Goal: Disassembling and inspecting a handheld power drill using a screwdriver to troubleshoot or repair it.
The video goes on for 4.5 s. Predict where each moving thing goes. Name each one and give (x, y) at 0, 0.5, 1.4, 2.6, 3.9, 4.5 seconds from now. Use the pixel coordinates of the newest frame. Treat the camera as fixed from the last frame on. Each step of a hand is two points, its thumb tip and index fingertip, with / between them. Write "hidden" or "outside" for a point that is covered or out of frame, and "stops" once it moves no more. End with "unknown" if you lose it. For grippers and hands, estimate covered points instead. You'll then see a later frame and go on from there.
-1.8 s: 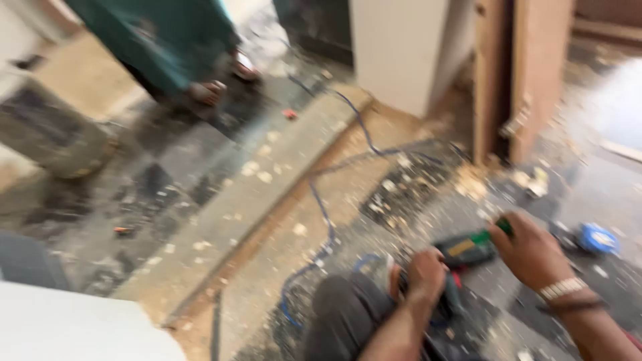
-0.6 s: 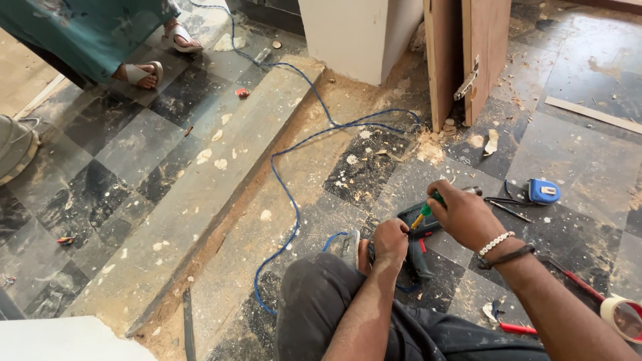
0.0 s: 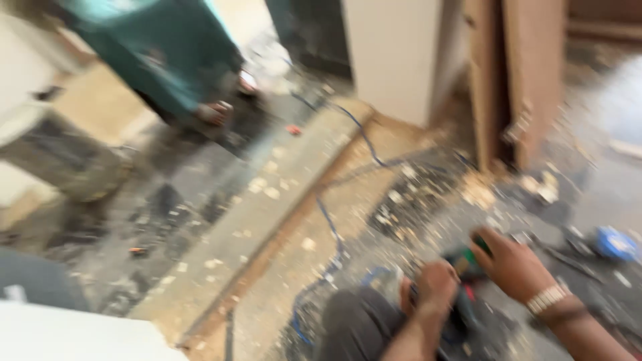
green-handled screwdriver with yellow shaft: (468, 257) (473, 265) (476, 269) (479, 267) (482, 262) (473, 264)
left hand: (455, 276)/(454, 277) (469, 286)/(459, 283) (465, 284)/(458, 282) (462, 282)/(459, 284) (449, 270)/(456, 270) (465, 276)/(457, 276)
right hand: (473, 250)/(475, 237) (469, 253)/(483, 246) (478, 252)/(490, 240) (485, 265)/(499, 250) (484, 257)/(498, 253) (480, 258)/(482, 243)

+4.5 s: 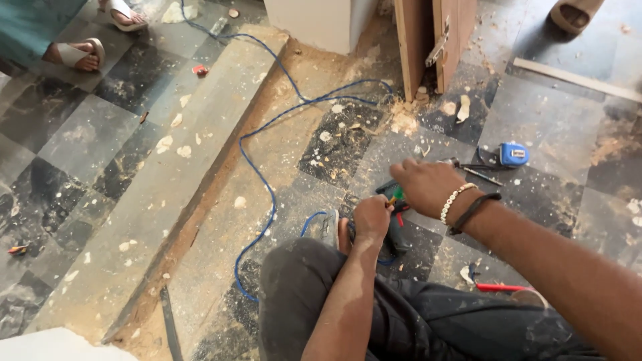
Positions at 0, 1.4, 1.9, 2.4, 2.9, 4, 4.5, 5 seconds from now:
green-handled screwdriver with yellow shaft: (398, 196) (398, 203) (411, 199) (410, 201) (404, 207) stops
left hand: (394, 205)/(387, 206) (394, 207)/(393, 204) (394, 210)/(391, 204) (393, 211)/(387, 203) (398, 218)/(386, 212) stops
right hand: (404, 188)/(405, 174) (399, 200)/(413, 193) (411, 195)/(424, 183) (426, 199)/(414, 190) (408, 206)/(411, 196) (406, 201)/(416, 198) (407, 203)/(415, 203) (414, 204)/(417, 202)

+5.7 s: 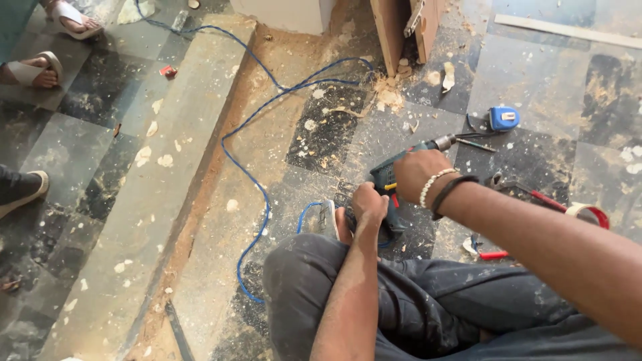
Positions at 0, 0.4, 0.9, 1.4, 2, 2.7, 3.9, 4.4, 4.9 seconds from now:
green-handled screwdriver with yellow shaft: (393, 186) hidden hidden hidden hidden (558, 143) (558, 142) (548, 149) (547, 149)
dark teal corded power drill: (389, 174) (389, 190) (396, 193) (402, 177) (399, 185) (392, 173) stops
right hand: (403, 184)/(409, 181) (393, 181)/(396, 178) (389, 182)/(393, 179) (387, 179)/(388, 178) (391, 176)/(399, 172) (535, 167)/(533, 163) (522, 157)/(533, 146) (515, 166)/(522, 153) (517, 166)/(525, 154)

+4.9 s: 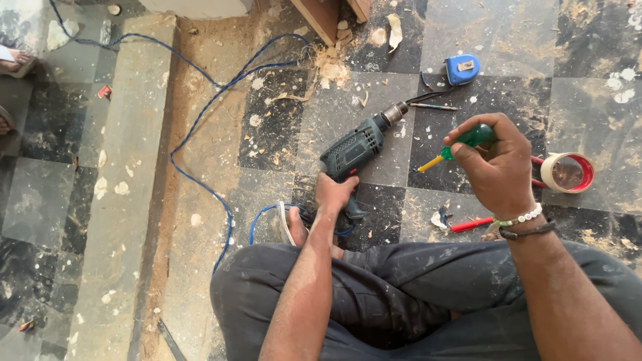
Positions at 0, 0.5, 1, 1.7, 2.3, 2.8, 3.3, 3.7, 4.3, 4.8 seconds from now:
green-handled screwdriver with yellow shaft: (448, 152) (447, 156) (443, 156) (443, 156) (444, 156) (428, 206) (410, 219) stops
dark teal corded power drill: (354, 149) (354, 152) (353, 152) (353, 152) (352, 147) (355, 138) (379, 135) (321, 159) (315, 156) (315, 158)
left hand: (356, 179)/(330, 177) (354, 179)/(328, 175) (355, 179)/(328, 176) (351, 181)/(328, 178) (344, 162)/(336, 168) (347, 160)/(335, 162) (349, 179)/(315, 142) (334, 176)/(325, 154) (330, 166)/(316, 151) (325, 156)/(315, 155)
right hand: (456, 145)/(463, 129) (453, 146)/(459, 131) (451, 147)/(458, 131) (451, 147)/(457, 133) (449, 148)/(456, 133) (410, 194)/(417, 176) (372, 164)/(373, 152) (334, 227)/(348, 173) (342, 224)/(345, 168) (351, 221)/(349, 184)

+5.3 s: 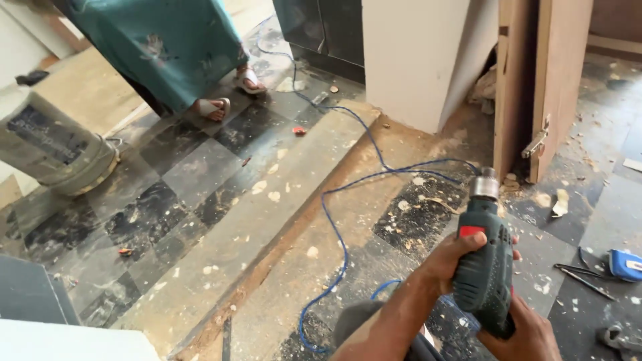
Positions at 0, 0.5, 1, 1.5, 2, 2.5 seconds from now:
dark teal corded power drill: (485, 261) (471, 262) (470, 262) (471, 263) (468, 259) (465, 255)
left hand: (476, 234)/(503, 231) (467, 248)/(498, 228) (468, 252)/(490, 221) (472, 253)/(493, 221) (469, 247)/(495, 230) (466, 242)/(492, 228)
right hand: (479, 331)/(495, 284) (471, 315)/(508, 269) (467, 317)/(505, 269) (465, 314)/(507, 268) (466, 308)/(506, 287) (468, 309)/(499, 279)

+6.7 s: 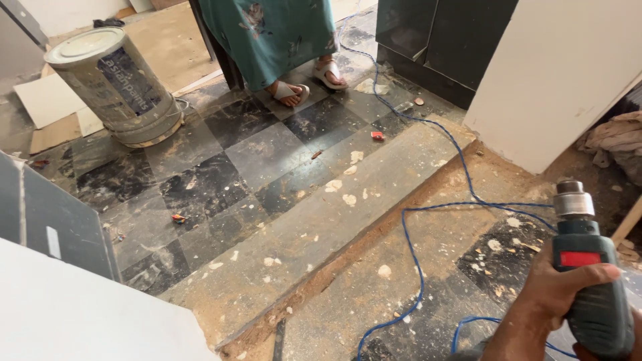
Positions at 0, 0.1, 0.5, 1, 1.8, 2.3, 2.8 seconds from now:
dark teal corded power drill: (590, 281) (579, 285) (581, 302) (579, 323) (586, 338) (602, 355) outside
left hand: (605, 274)/(588, 257) (599, 276)/(584, 259) (607, 297)/(598, 268) (605, 318)/(615, 298) outside/(572, 336) unknown

